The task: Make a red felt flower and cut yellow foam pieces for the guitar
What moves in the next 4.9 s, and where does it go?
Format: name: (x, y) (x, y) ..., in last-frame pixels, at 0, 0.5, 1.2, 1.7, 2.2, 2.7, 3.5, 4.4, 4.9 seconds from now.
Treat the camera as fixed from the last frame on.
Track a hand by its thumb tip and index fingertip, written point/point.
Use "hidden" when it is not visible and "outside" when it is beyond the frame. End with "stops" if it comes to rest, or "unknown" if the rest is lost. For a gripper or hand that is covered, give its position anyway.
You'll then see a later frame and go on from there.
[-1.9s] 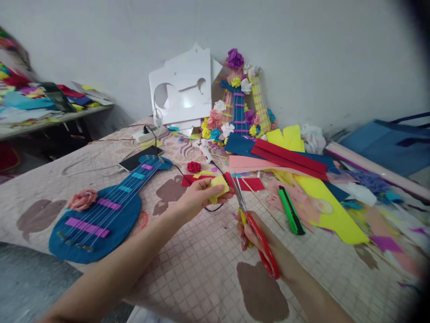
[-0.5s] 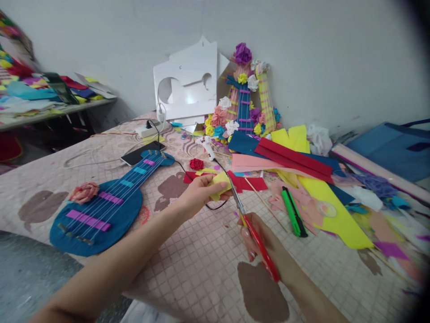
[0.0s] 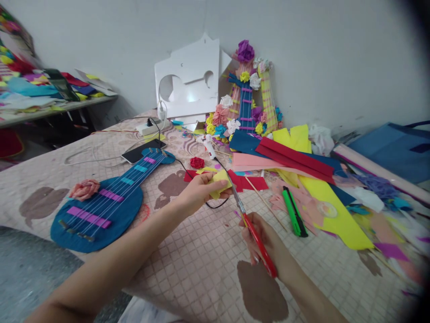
small yellow foam piece: (220, 183) (223, 186) (222, 186) (221, 187) (220, 187) (220, 187) (221, 187) (224, 191) (223, 192)
left hand: (232, 183)/(230, 185) (234, 189)/(232, 189) (233, 186)/(232, 188) (229, 183)/(230, 189) (229, 187)/(230, 190) (228, 187)/(229, 189) (227, 187)/(229, 189) (231, 192)/(231, 194) (231, 192)/(230, 194)
right hand: (235, 230)/(243, 229) (235, 230)/(243, 231) (245, 228)/(238, 233) (247, 221)/(238, 228) (245, 228)/(239, 233) (242, 226)/(241, 233) (240, 227)/(245, 234) stops

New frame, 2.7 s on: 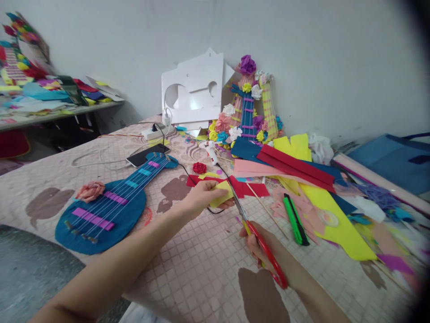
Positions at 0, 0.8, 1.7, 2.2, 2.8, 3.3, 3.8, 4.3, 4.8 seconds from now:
scissors with red and yellow handles: (249, 224) (249, 225) (250, 226) (249, 226) (250, 226) (250, 226) (250, 226) (264, 217) (272, 213)
small yellow foam piece: (223, 193) (223, 193) (226, 197) (225, 198) (226, 199) (227, 199) (227, 200) (235, 217) (240, 219)
left hand: (231, 193)/(232, 195) (230, 193)/(232, 195) (234, 198)/(233, 200) (234, 198)/(233, 200) (235, 200)/(233, 201) (235, 201)/(234, 202) (235, 200)/(234, 202) (248, 218)/(243, 221) (244, 204)/(240, 216)
right hand: (244, 232)/(242, 239) (242, 233)/(247, 241) (243, 234)/(247, 242) (241, 234)/(249, 243) (247, 234)/(245, 244) (244, 235)/(246, 245) (245, 234)/(247, 245) (249, 224)/(249, 225) (253, 222)/(257, 219)

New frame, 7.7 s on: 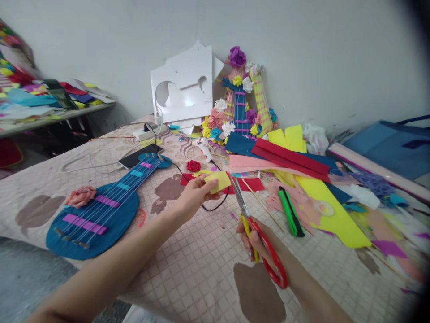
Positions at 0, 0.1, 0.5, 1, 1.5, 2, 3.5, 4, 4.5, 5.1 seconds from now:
scissors with red and yellow handles: (248, 222) (247, 221) (267, 208) (271, 207) (268, 209) (260, 210) stops
small yellow foam piece: (218, 181) (215, 180) (237, 211) (237, 212) (244, 225) (236, 224) (238, 221) stops
left hand: (222, 181)/(221, 181) (220, 179)/(220, 179) (240, 212)/(236, 213) (241, 211)/(234, 214) (246, 225)/(239, 224) (245, 227)/(232, 211) (247, 223)/(237, 226) stops
right hand: (248, 229)/(240, 235) (247, 229)/(240, 233) (248, 214)/(253, 214) (252, 214)/(256, 213) (249, 216)/(252, 214) (241, 219)/(246, 216) stops

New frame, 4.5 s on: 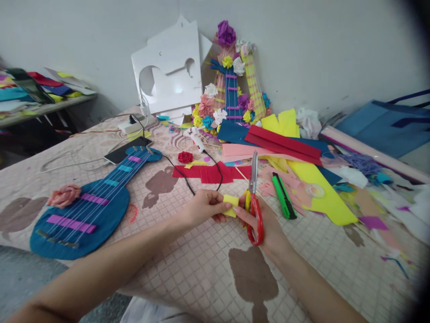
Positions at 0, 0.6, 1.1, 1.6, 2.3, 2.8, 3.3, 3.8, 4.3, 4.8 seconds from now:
scissors with red and yellow handles: (253, 197) (253, 196) (252, 196) (250, 198) (255, 194) (250, 197) (245, 210) (231, 221) stops
small yellow foam piece: (230, 205) (230, 206) (231, 205) (230, 205) (231, 207) (229, 199) (213, 174) (207, 169) stops
left hand: (237, 207)/(226, 210) (237, 209)/(228, 212) (236, 207)/(227, 210) (232, 193)/(228, 207) (237, 207)/(228, 210) (235, 204)/(226, 209) (215, 179)/(215, 182) (208, 173)/(210, 175) stops
right hand: (234, 208)/(240, 204) (236, 205)/(241, 203) (233, 208)/(242, 204) (231, 211)/(240, 207) (237, 205)/(243, 203) (232, 208)/(241, 206) (254, 209)/(228, 221) (243, 219)/(217, 236) stops

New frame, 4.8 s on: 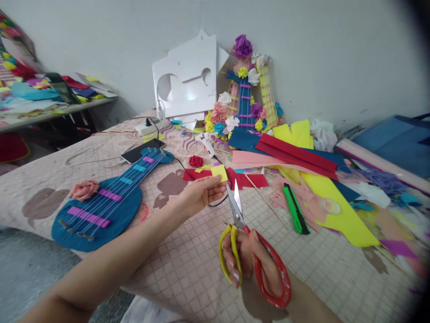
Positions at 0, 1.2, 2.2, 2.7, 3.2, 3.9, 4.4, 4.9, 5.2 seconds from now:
small yellow foam piece: (219, 174) (220, 174) (219, 173) (220, 174) (220, 175) (225, 180) stops
left hand: (220, 179)/(222, 180) (220, 178)/(224, 181) (220, 178)/(224, 180) (221, 179)/(223, 180) (221, 180)/(225, 182) (226, 186)/(228, 189) stops

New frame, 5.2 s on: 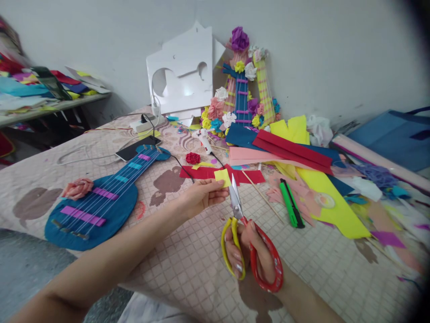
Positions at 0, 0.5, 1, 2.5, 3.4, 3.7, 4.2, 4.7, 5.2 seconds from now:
scissors with red and yellow handles: (241, 221) (241, 220) (242, 220) (263, 202) (257, 195) (256, 193) (260, 192) stops
small yellow foam piece: (222, 178) (224, 179) (224, 181) (238, 217) (230, 198) (233, 204) (240, 216) (242, 212) (243, 208)
left hand: (224, 184)/(225, 187) (226, 186)/(227, 188) (225, 186)/(227, 189) (243, 224)/(237, 226) (229, 200)/(227, 202) (234, 206)/(230, 206) (241, 216)/(236, 216) (243, 208)/(236, 210) (239, 197)/(236, 205)
right hand: (250, 222)/(228, 240) (251, 219)/(230, 239) (253, 220)/(231, 240) (243, 213)/(251, 212) unknown

